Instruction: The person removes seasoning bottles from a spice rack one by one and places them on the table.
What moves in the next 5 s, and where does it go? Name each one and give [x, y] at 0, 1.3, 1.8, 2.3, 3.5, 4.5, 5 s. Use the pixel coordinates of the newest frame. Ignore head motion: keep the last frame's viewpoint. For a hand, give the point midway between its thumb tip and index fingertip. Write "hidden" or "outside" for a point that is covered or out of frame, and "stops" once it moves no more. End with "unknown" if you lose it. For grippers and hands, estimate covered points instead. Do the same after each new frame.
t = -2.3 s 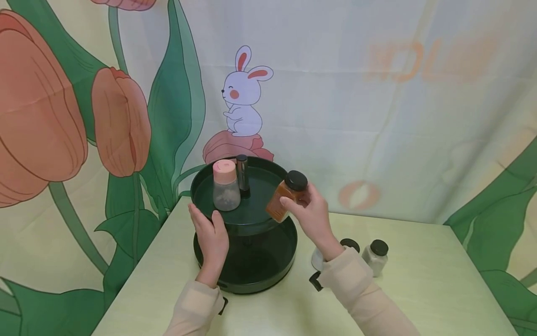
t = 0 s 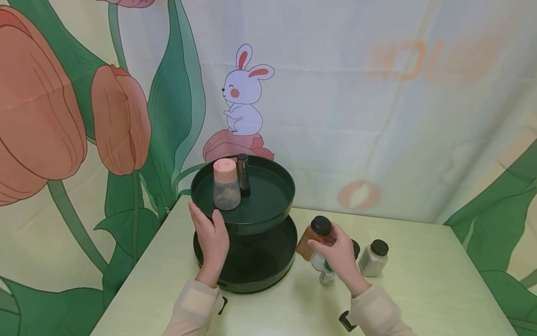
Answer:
brown spice bottle with black cap: [314, 238] [322, 257] [326, 264] [329, 269] [339, 279] [349, 278] [350, 276]
right hand: [303, 227] [312, 243] [314, 248] [317, 253] [325, 261] [334, 262] [337, 259]

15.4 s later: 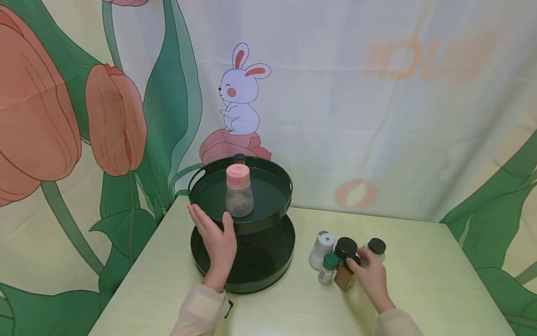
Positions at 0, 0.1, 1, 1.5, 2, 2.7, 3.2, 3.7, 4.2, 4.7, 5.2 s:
right hand: [337, 244] [336, 241] [320, 219] [308, 214] [298, 206] [281, 198] [268, 192] [257, 189] [250, 187] [247, 183] [244, 181]

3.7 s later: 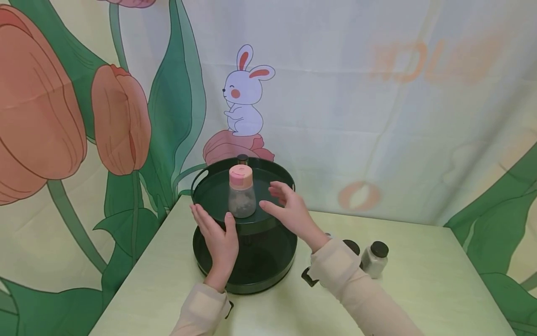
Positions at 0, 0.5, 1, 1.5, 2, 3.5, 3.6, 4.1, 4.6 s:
clear shaker with pink cap: [242, 192] [242, 192] [242, 192] [242, 192] [242, 191] [243, 192] [243, 191] [247, 188] [255, 184]
right hand: [260, 190] [253, 188] [249, 184] [246, 182] [239, 183] [238, 186] [239, 185] [242, 183] [249, 179]

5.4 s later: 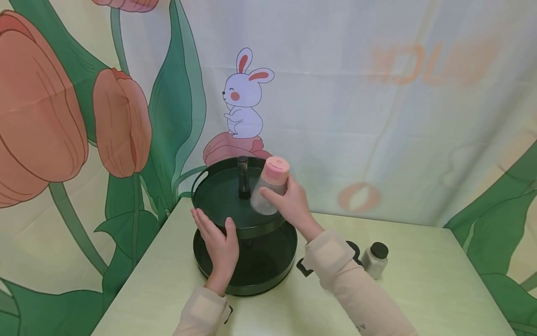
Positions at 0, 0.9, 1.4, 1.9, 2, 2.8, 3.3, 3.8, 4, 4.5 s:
clear shaker with pink cap: [270, 186] [292, 196] [304, 206] [313, 216] [314, 218] [335, 231] [348, 238] [361, 243] [366, 247] [375, 250]
right hand: [262, 180] [281, 189] [291, 197] [299, 206] [301, 208] [320, 219] [331, 226] [343, 231] [347, 233] [356, 235]

